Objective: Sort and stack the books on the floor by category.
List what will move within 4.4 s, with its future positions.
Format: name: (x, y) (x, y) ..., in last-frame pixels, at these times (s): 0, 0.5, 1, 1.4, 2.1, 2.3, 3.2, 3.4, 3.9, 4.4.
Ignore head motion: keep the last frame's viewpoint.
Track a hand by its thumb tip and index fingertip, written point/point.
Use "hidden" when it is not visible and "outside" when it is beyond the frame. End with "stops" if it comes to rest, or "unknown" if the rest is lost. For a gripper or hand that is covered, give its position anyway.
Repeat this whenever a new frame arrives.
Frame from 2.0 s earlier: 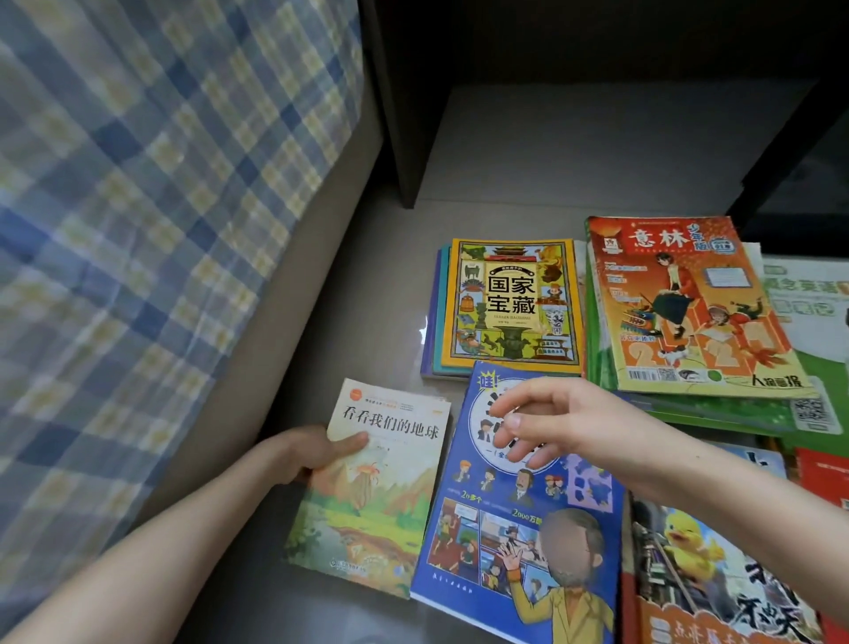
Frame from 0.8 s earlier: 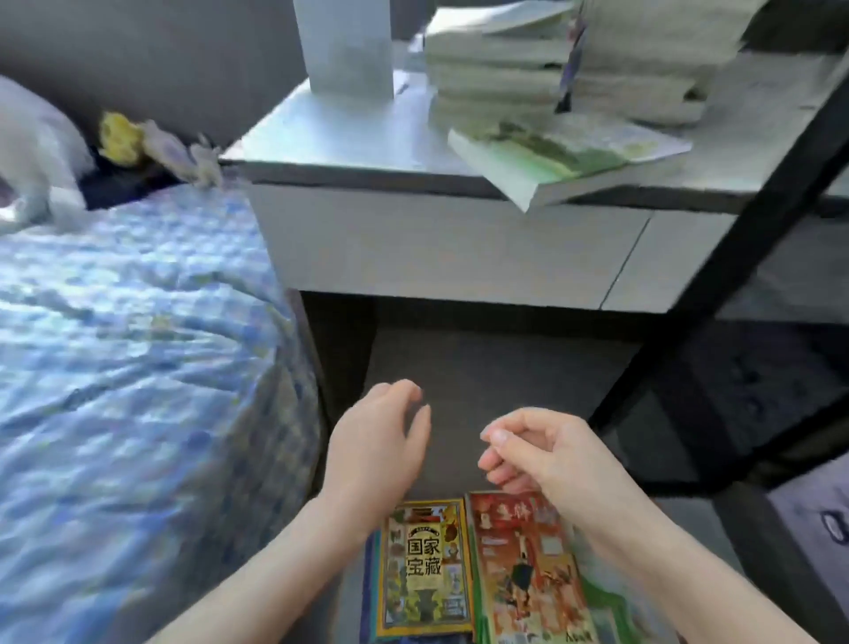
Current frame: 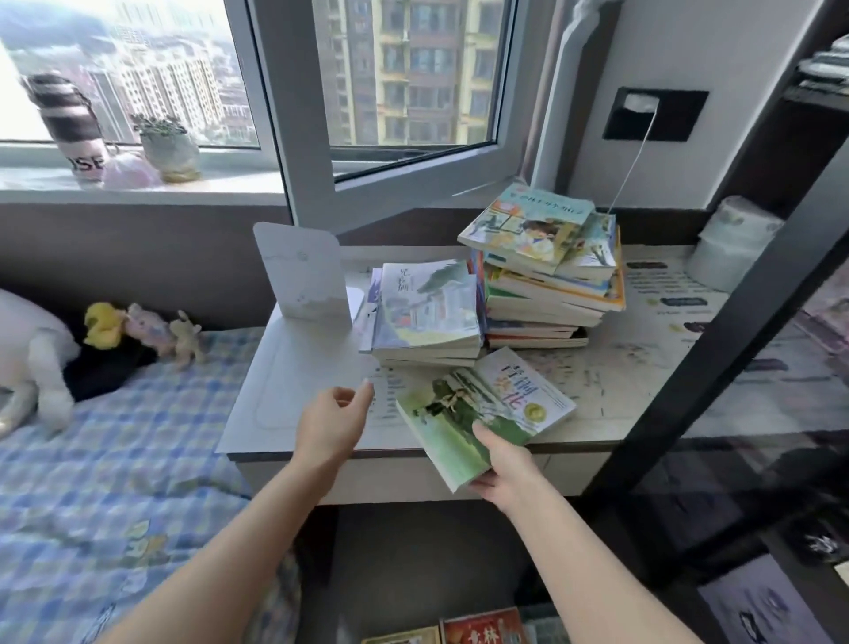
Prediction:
green and white book (青铜葵花): (486, 414) (523, 428) (521, 433) (522, 433) (528, 414) (551, 429) outside outside outside outside
book with alley and tree cover (兄弟俩): (427, 304) (427, 304) (428, 303) (437, 305) (390, 435) (385, 443) outside outside outside outside
purple human body book (人体奥秘): (370, 308) (370, 308) (381, 288) (381, 291) (305, 419) (296, 421) outside outside outside outside
left hand: (366, 377)/(359, 395) (377, 308)/(363, 342) (409, 310)/(401, 321) (415, 314)/(411, 319) (354, 441)/(363, 444) (344, 452)/(357, 462) outside outside outside outside
right hand: (465, 424)/(470, 438) (519, 411)/(567, 420) (522, 419)/(571, 422) (522, 416)/(575, 422) (530, 438)/(543, 425) (536, 455)/(543, 438) outside outside outside outside

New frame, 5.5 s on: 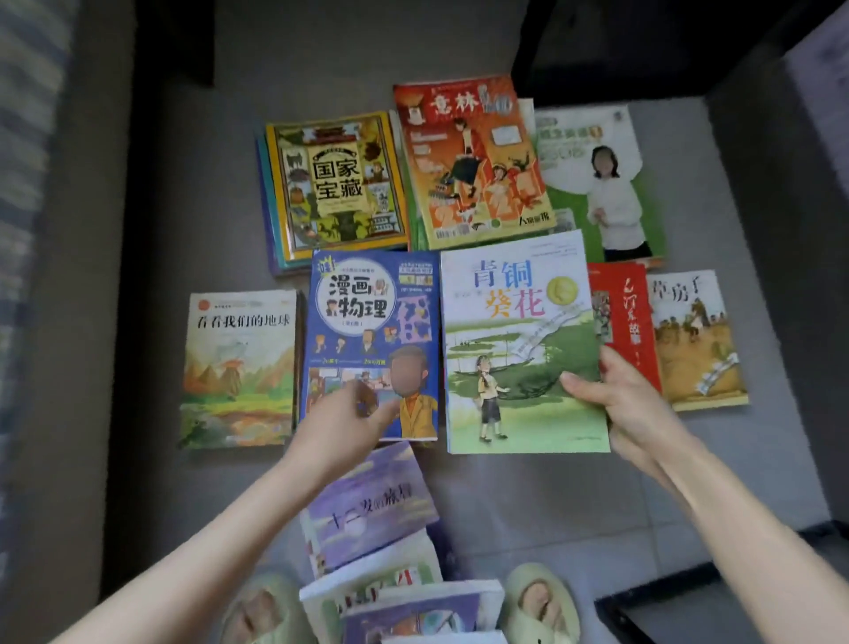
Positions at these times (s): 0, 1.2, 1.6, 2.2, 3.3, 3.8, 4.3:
green and white book (青铜葵花): (523, 345) (718, 264) (738, 344) (698, 342) stops
purple book with two children (十二岁的旅程): (371, 511) (371, 511) (371, 511) (371, 511) (366, 528) (414, 404) (447, 377)
left hand: (398, 394)/(376, 403) (483, 244)/(491, 244) (469, 257)/(477, 261) (476, 265)/(482, 269) (324, 459)/(312, 474) (267, 348)/(303, 383) (252, 386)/(258, 390)
right hand: (552, 377)/(550, 344) (779, 287)/(783, 267) (814, 367)/(813, 347) (747, 317)/(742, 303) (401, 501)/(404, 494) (460, 366)/(462, 340) (482, 335)/(481, 330)

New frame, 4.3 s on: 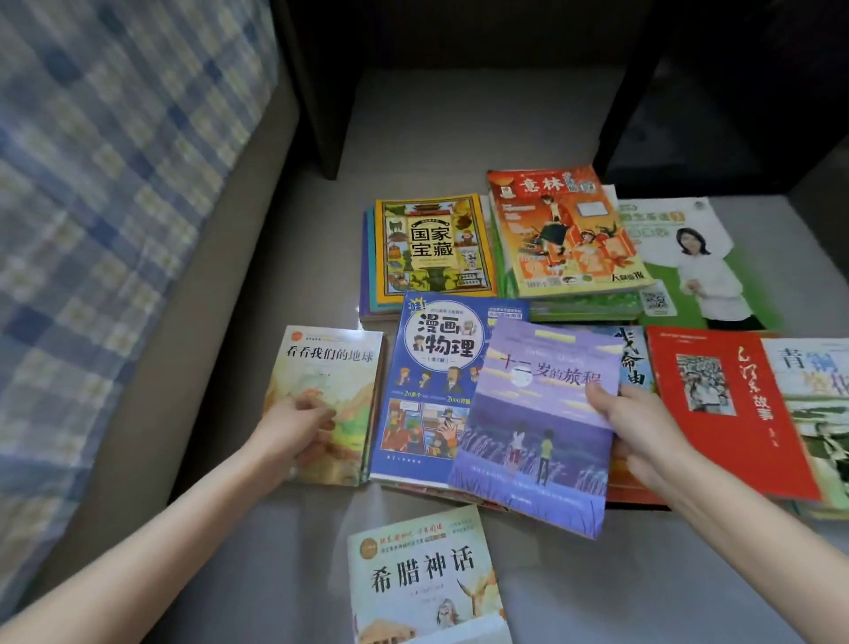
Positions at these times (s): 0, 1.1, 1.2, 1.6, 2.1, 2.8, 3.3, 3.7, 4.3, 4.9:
purple book with two children (十二岁的旅程): (541, 422) (439, 365) (435, 368) (448, 375) (444, 366) (615, 396) (608, 414) (597, 426) stops
Greek myths book (希腊神话): (424, 578) (424, 578) (424, 578) (424, 568) (488, 542) (729, 435) (743, 439) (535, 403) (315, 376) (316, 383)
left hand: (330, 411)/(335, 416) (397, 355)/(402, 342) (394, 360)/(396, 344) (404, 365)/(406, 352) (393, 355)/(392, 341) (578, 376)/(576, 362) (555, 379)/(557, 382) (493, 372)/(482, 348) (302, 350)/(298, 326) (396, 496)/(389, 502)
right hand: (579, 382)/(575, 381) (505, 493)/(516, 520) (485, 554)/(500, 547) (464, 557)/(490, 552) (540, 503)/(552, 487) (778, 373)/(765, 372) (794, 378)/(781, 373) (581, 327)/(564, 323) (499, 406)/(497, 414) outside

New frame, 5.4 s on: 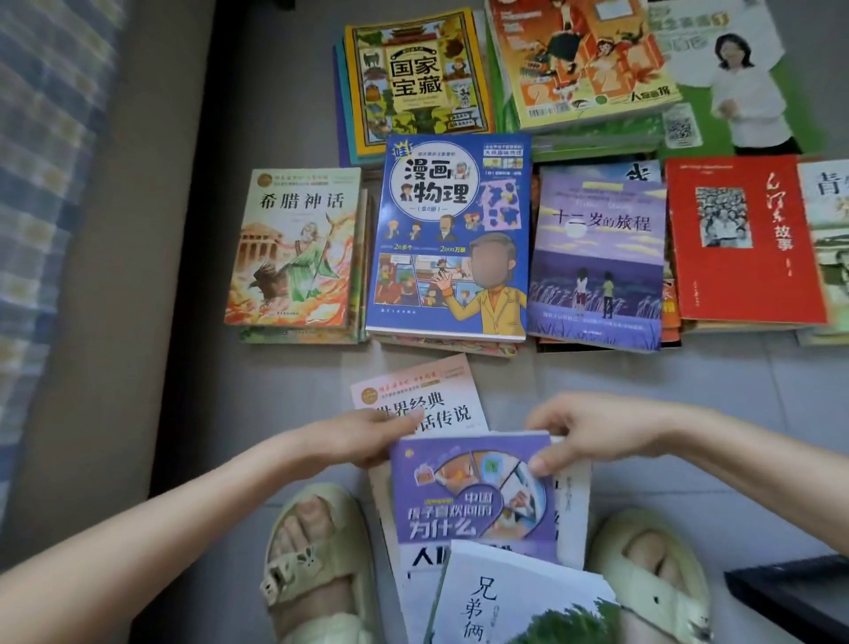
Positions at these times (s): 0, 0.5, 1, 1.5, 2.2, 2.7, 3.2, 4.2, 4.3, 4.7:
book with alley and tree cover (兄弟俩): (524, 600) (524, 600) hidden hidden hidden hidden hidden (496, 506) (483, 447) (587, 249)
purple human body book (人体奥秘): (475, 511) (474, 322) (470, 231) (628, 177) (693, 239) (693, 239) (693, 239) (693, 239) (693, 239) hidden
white book with girl cover (五年级的烦恼): (573, 511) (589, 341) (574, 302) outside (562, 245) (420, 225) (591, 231) (547, 242) stops
left hand: (434, 412)/(417, 452) (441, 333)/(437, 322) (427, 253)/(437, 249) (579, 187)/(580, 183) (527, 195)/(526, 187) (367, 183)/(375, 168) (551, 203)/(548, 190) (491, 376)/(473, 385) (469, 390)/(471, 375) (511, 200)/(519, 207)
right hand: (522, 473)/(536, 467) (559, 260)/(550, 273) (569, 246)/(549, 231) outside (654, 170)/(624, 160) (557, 235)/(544, 252) (587, 371)/(599, 386) (543, 434)/(543, 433) (543, 384)/(536, 389) (630, 189)/(609, 189)

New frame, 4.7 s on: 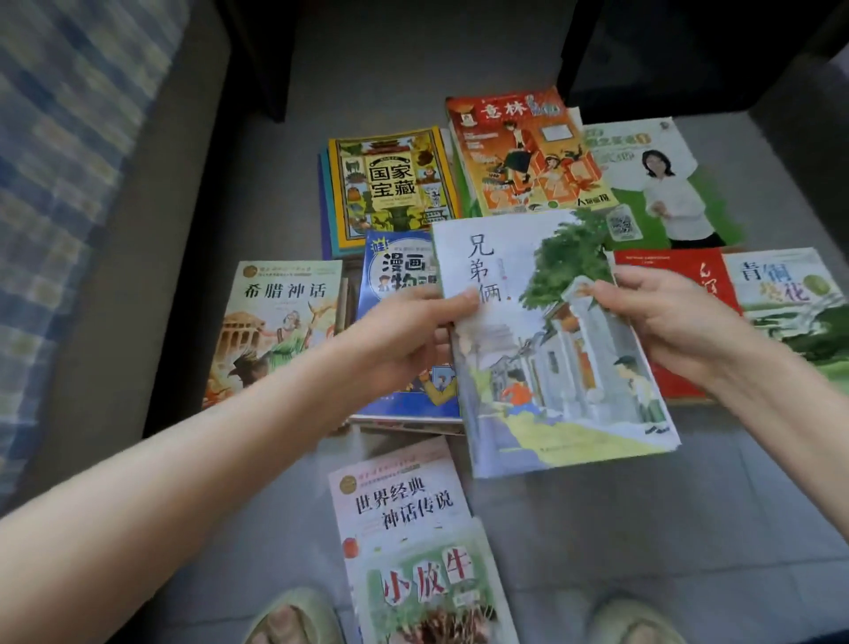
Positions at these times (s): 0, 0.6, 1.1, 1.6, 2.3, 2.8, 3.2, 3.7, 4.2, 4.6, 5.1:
book with alley and tree cover (兄弟俩): (550, 340) (655, 367) stops
pink world myths book (世界经典神话传说): (398, 498) (398, 498) (427, 514) (349, 489) (265, 315) stops
white and green book (小放牛): (431, 591) (431, 591) (449, 626) (595, 353) (577, 333) stops
left hand: (480, 300)/(487, 305) (355, 479)/(341, 472) (387, 493)/(381, 486) (307, 389)/(319, 384) (253, 235)/(230, 183) outside unknown
right hand: (582, 289)/(565, 288) (472, 454)/(485, 445) (465, 600)/(481, 572) (620, 281)/(614, 278) (536, 212)/(526, 198) outside unknown

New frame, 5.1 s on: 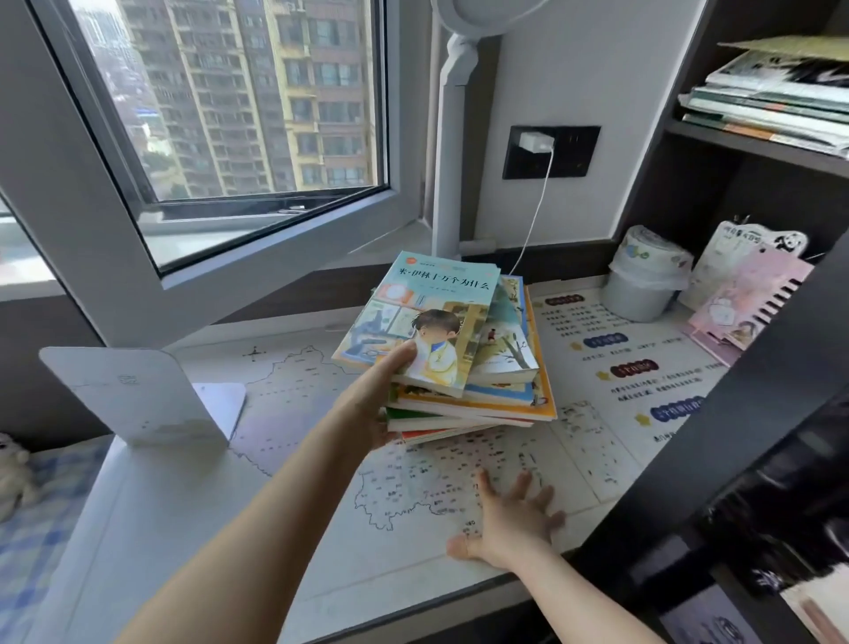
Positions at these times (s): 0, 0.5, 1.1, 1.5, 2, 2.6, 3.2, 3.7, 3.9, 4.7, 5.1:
teal book with boy cover (十万个为什么): (418, 320) (391, 387) outside outside outside outside outside outside outside outside outside
bunch of blue and orange books with 红裳: (484, 372) (461, 427) outside outside outside outside outside outside stops
left hand: (423, 350)/(419, 382) (379, 412)/(379, 453) outside outside outside unknown
right hand: (446, 543)/(484, 461) (487, 479)/(495, 474) outside outside unknown

